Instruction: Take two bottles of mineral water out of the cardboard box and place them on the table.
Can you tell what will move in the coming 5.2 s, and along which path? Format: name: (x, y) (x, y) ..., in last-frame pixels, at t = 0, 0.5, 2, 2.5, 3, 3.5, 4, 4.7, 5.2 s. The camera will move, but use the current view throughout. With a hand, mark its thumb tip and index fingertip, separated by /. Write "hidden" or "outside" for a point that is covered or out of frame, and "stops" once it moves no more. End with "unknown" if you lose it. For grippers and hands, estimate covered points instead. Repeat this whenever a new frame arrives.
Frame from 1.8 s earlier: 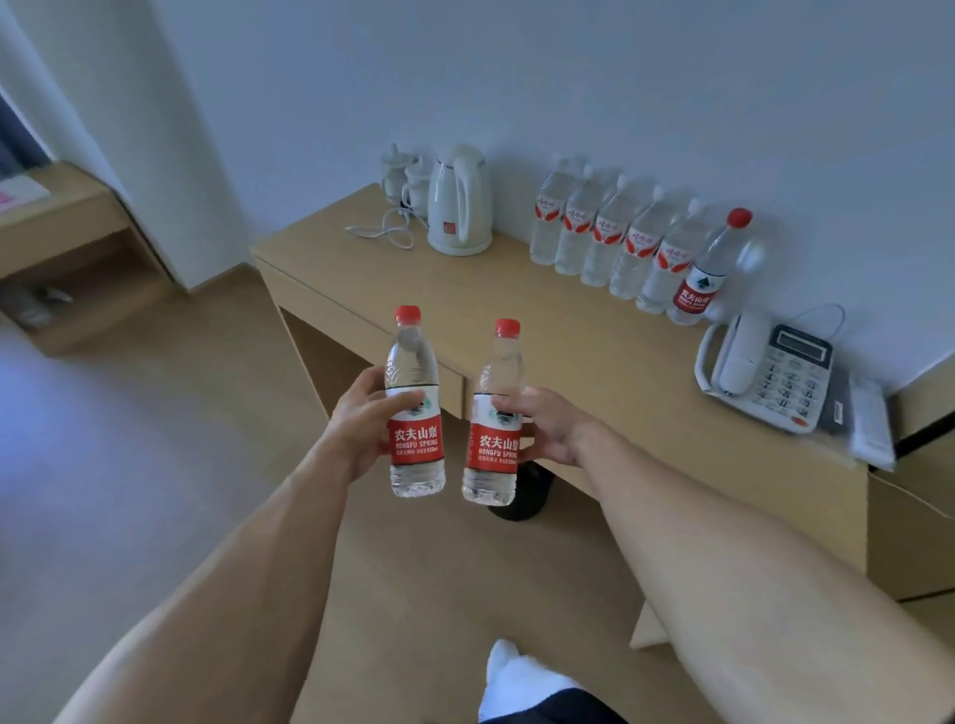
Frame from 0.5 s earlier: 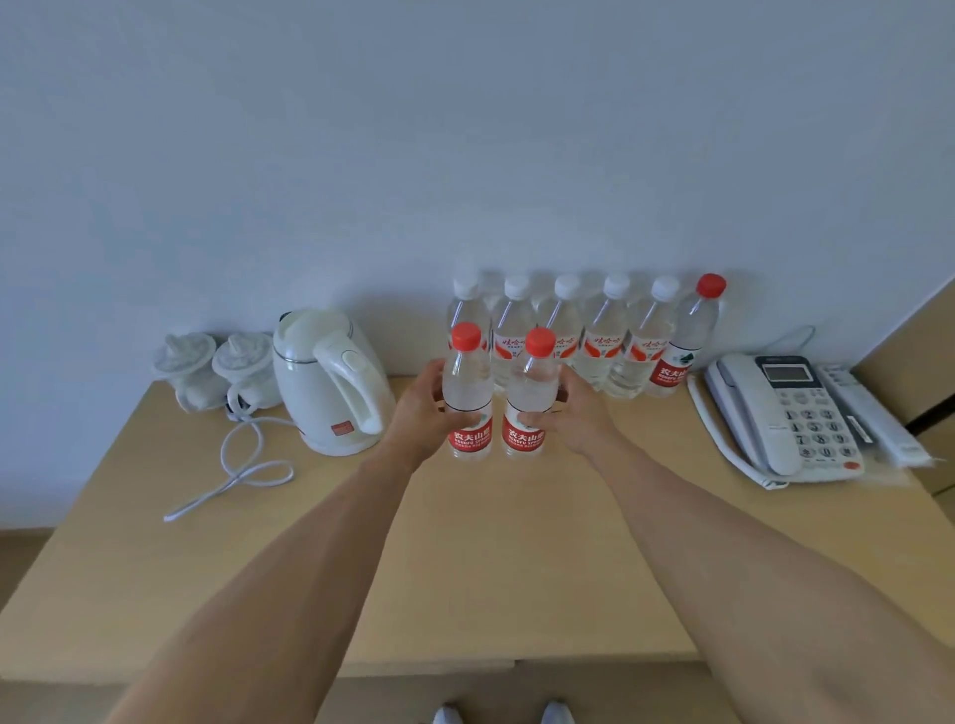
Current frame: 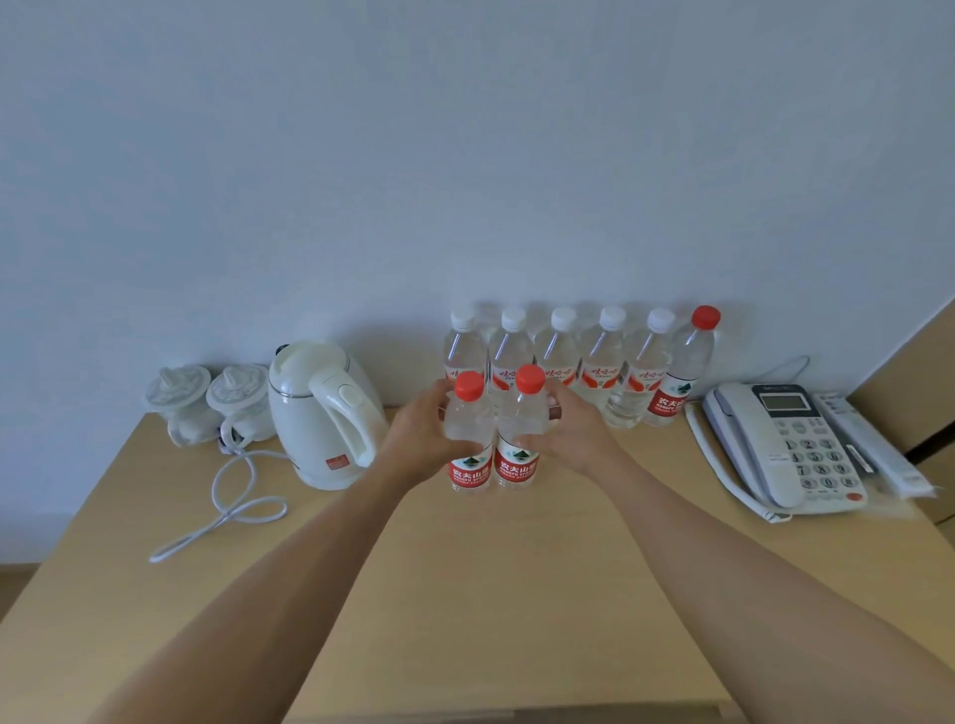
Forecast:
red-capped water bottle with red label: (469, 433) (469, 409) (469, 406) (468, 405) (471, 411) (471, 411) (471, 411) hidden hidden
red-capped water bottle with red label: (522, 428) (527, 425) (517, 402) (516, 403) (523, 408) (523, 408) (523, 408) hidden hidden
left hand: (479, 448)/(466, 391) (470, 401)/(454, 372) (478, 391)/(458, 369) (473, 392)/(457, 373) (444, 377)/(447, 347) (488, 306)/(482, 287) (711, 366)/(700, 345) outside outside
right hand: (511, 443)/(525, 389) (517, 428)/(526, 383) (508, 402)/(525, 361) (510, 402)/(526, 363) (536, 404)/(534, 362) (582, 369)/(581, 345) (764, 444)/(773, 428) outside unknown

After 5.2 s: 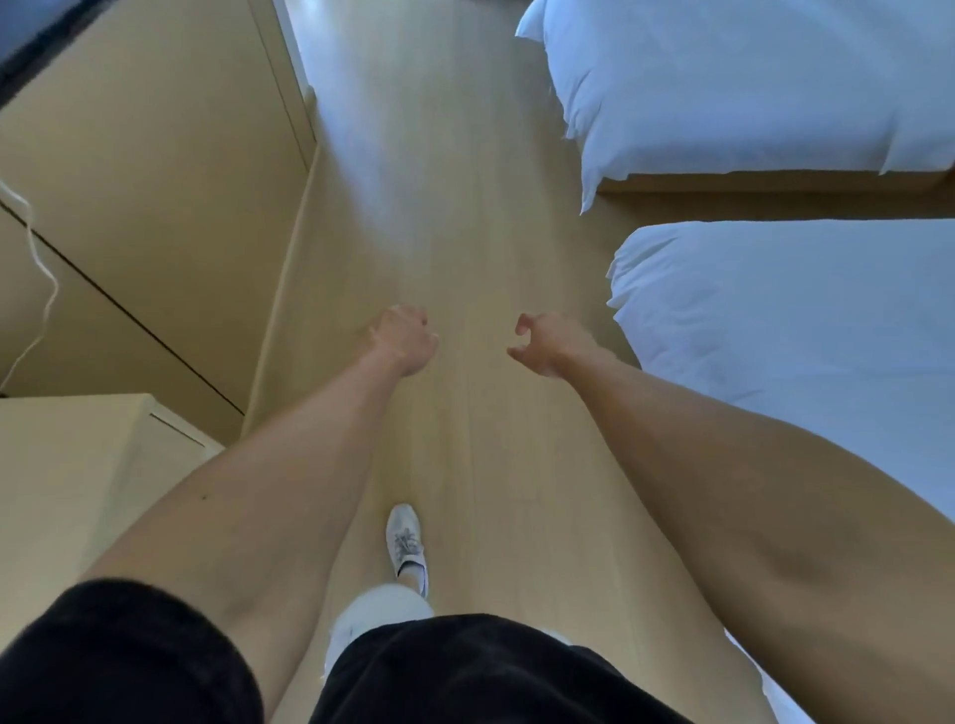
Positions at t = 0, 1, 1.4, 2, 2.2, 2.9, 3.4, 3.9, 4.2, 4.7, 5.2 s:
left hand: (430, 333)/(419, 323) (431, 153)/(421, 143) (449, 91)/(436, 88) (474, 41)/(466, 38) (474, 14)/(469, 13) outside outside outside outside outside outside
right hand: (511, 345)/(523, 329) (457, 160)/(471, 147) (477, 95)/(486, 88) (505, 45)/(513, 42) (502, 20)/(511, 17) outside outside outside outside outside outside

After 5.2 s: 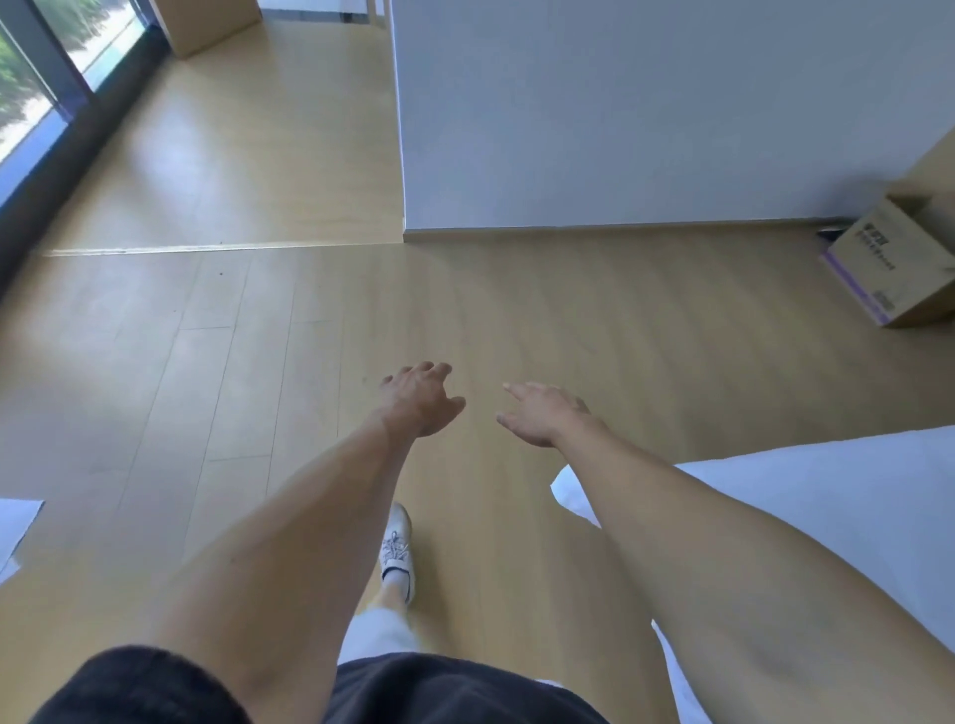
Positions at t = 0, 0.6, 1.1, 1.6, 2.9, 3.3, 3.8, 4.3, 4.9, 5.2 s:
left hand: (460, 394)/(446, 364) (514, 230)/(513, 218) (584, 174)/(586, 166) (687, 136)/(690, 131) (879, 102)/(880, 108) (941, 106)/(942, 113) outside outside outside (937, 208)/(937, 213)
right hand: (499, 411)/(507, 382) (542, 252)/(557, 245) (609, 200)/(620, 200) (699, 162)/(710, 166) (885, 123)/(895, 130) (945, 126)/(954, 136) outside outside outside outside

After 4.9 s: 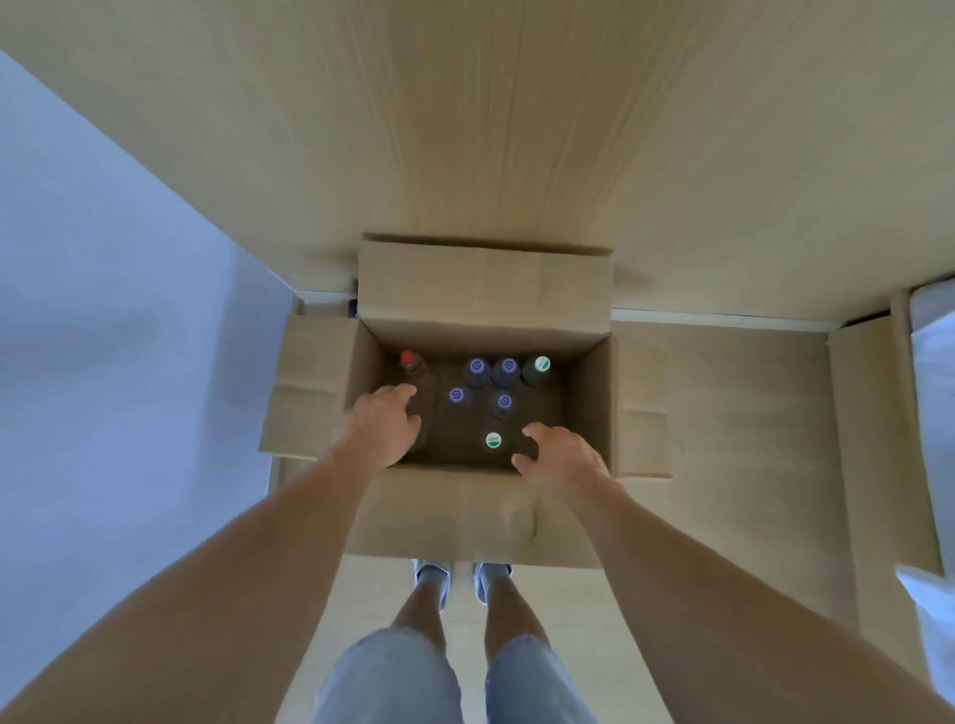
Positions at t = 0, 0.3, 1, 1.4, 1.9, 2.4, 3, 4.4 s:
white-capped water bottle with green label: (416, 437) (416, 437) (416, 437) (416, 437) (441, 432) (443, 431) (459, 386) (537, 295)
white-capped water bottle with green label: (494, 440) (494, 440) (494, 440) (491, 437) (492, 440) (494, 440) (514, 399) (622, 302)
left hand: (413, 415)/(411, 388) (421, 422)/(423, 398) (415, 443)/(418, 428) (437, 425)/(437, 420) (432, 446)/(450, 414) (440, 442)/(452, 413) (452, 406)/(465, 372) (583, 260)/(573, 279)
right hand: (513, 452)/(525, 425) (509, 450)/(519, 428) (494, 449)/(497, 422) (493, 451)/(488, 421) (500, 457)/(482, 421) (500, 452)/(486, 422) (515, 419)/(512, 386) (608, 264)/(586, 276)

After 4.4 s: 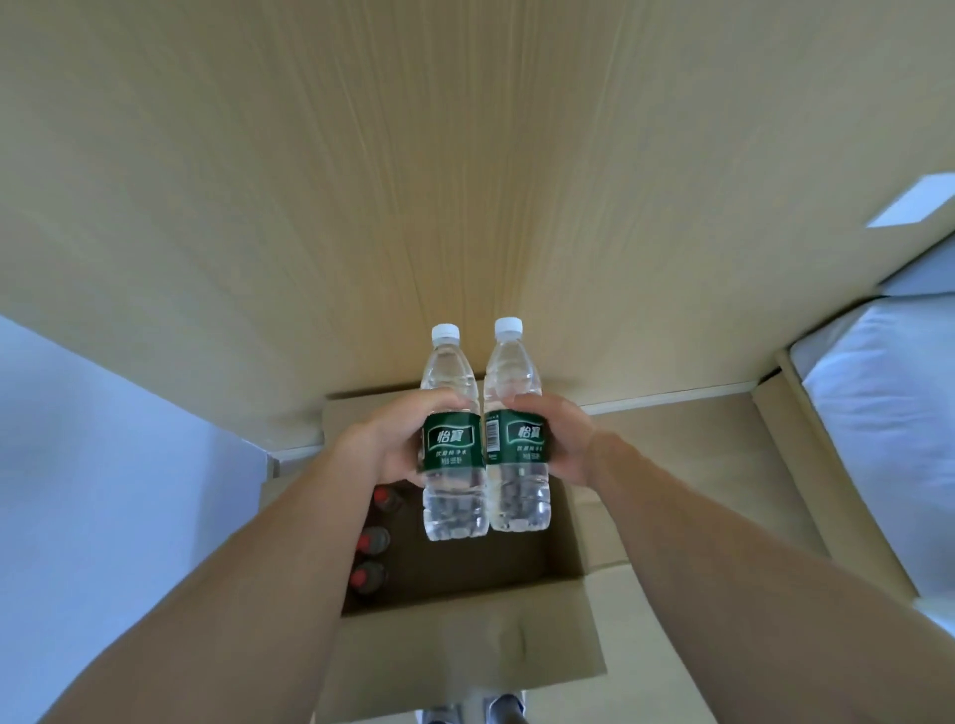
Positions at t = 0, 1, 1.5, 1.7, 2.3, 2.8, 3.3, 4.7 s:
white-capped water bottle with green label: (451, 436) (792, 618) hidden hidden hidden hidden hidden hidden
white-capped water bottle with green label: (515, 428) (823, 581) outside hidden hidden hidden hidden hidden
left hand: (475, 406)/(479, 416) (750, 484)/(719, 468) outside unknown
right hand: (493, 407)/(489, 411) (828, 547)/(788, 533) outside unknown

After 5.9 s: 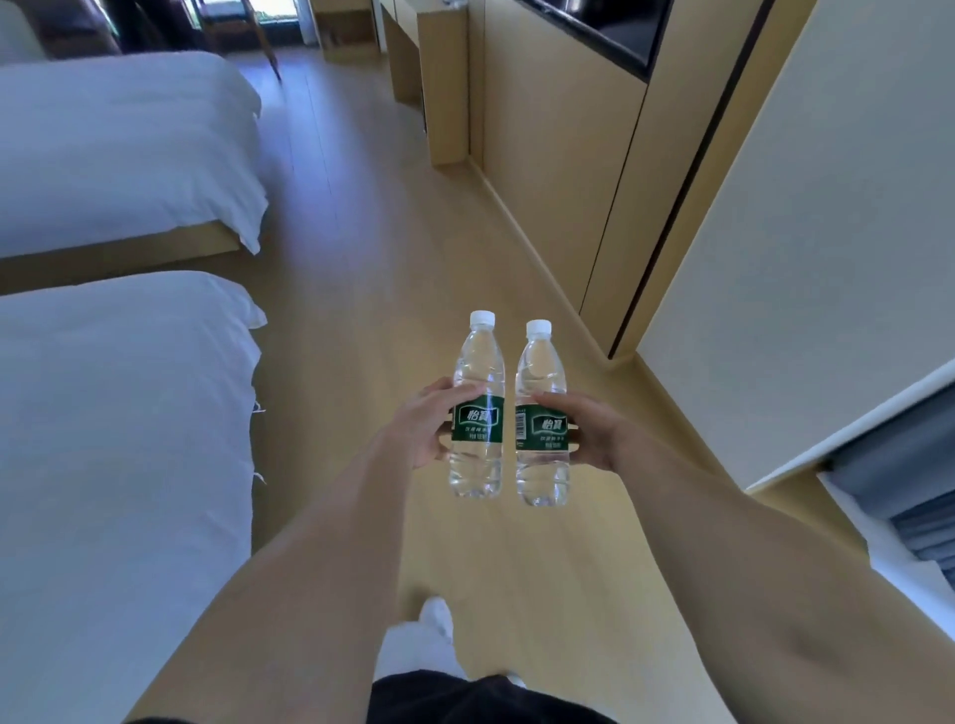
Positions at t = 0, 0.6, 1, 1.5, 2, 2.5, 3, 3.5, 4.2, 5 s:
white-capped water bottle with green label: (477, 409) (424, 244) (405, 202) (392, 143) (373, 115) (353, 72) (339, 52) (333, 32) (332, 15) (334, 0)
white-capped water bottle with green label: (542, 417) (472, 246) (443, 201) (425, 140) (405, 113) (379, 72) (363, 57) (354, 32) (350, 14) (352, 5)
left hand: (491, 392)/(485, 392) (429, 229)/(428, 235) (408, 189)/(408, 196) (394, 129)/(393, 141) (373, 103)/(375, 113) (353, 62)/(356, 70) (339, 43)/(342, 51) (333, 22)/(335, 31) (332, 8)/(335, 14) outside
right hand: (527, 400)/(528, 406) (460, 229)/(467, 243) (432, 185)/(437, 203) (417, 127)/(421, 143) (397, 102)/(402, 117) (371, 59)/(376, 76) (357, 46)/(361, 62) (348, 23)/(351, 38) (347, 6)/(349, 15) outside/(350, 8)

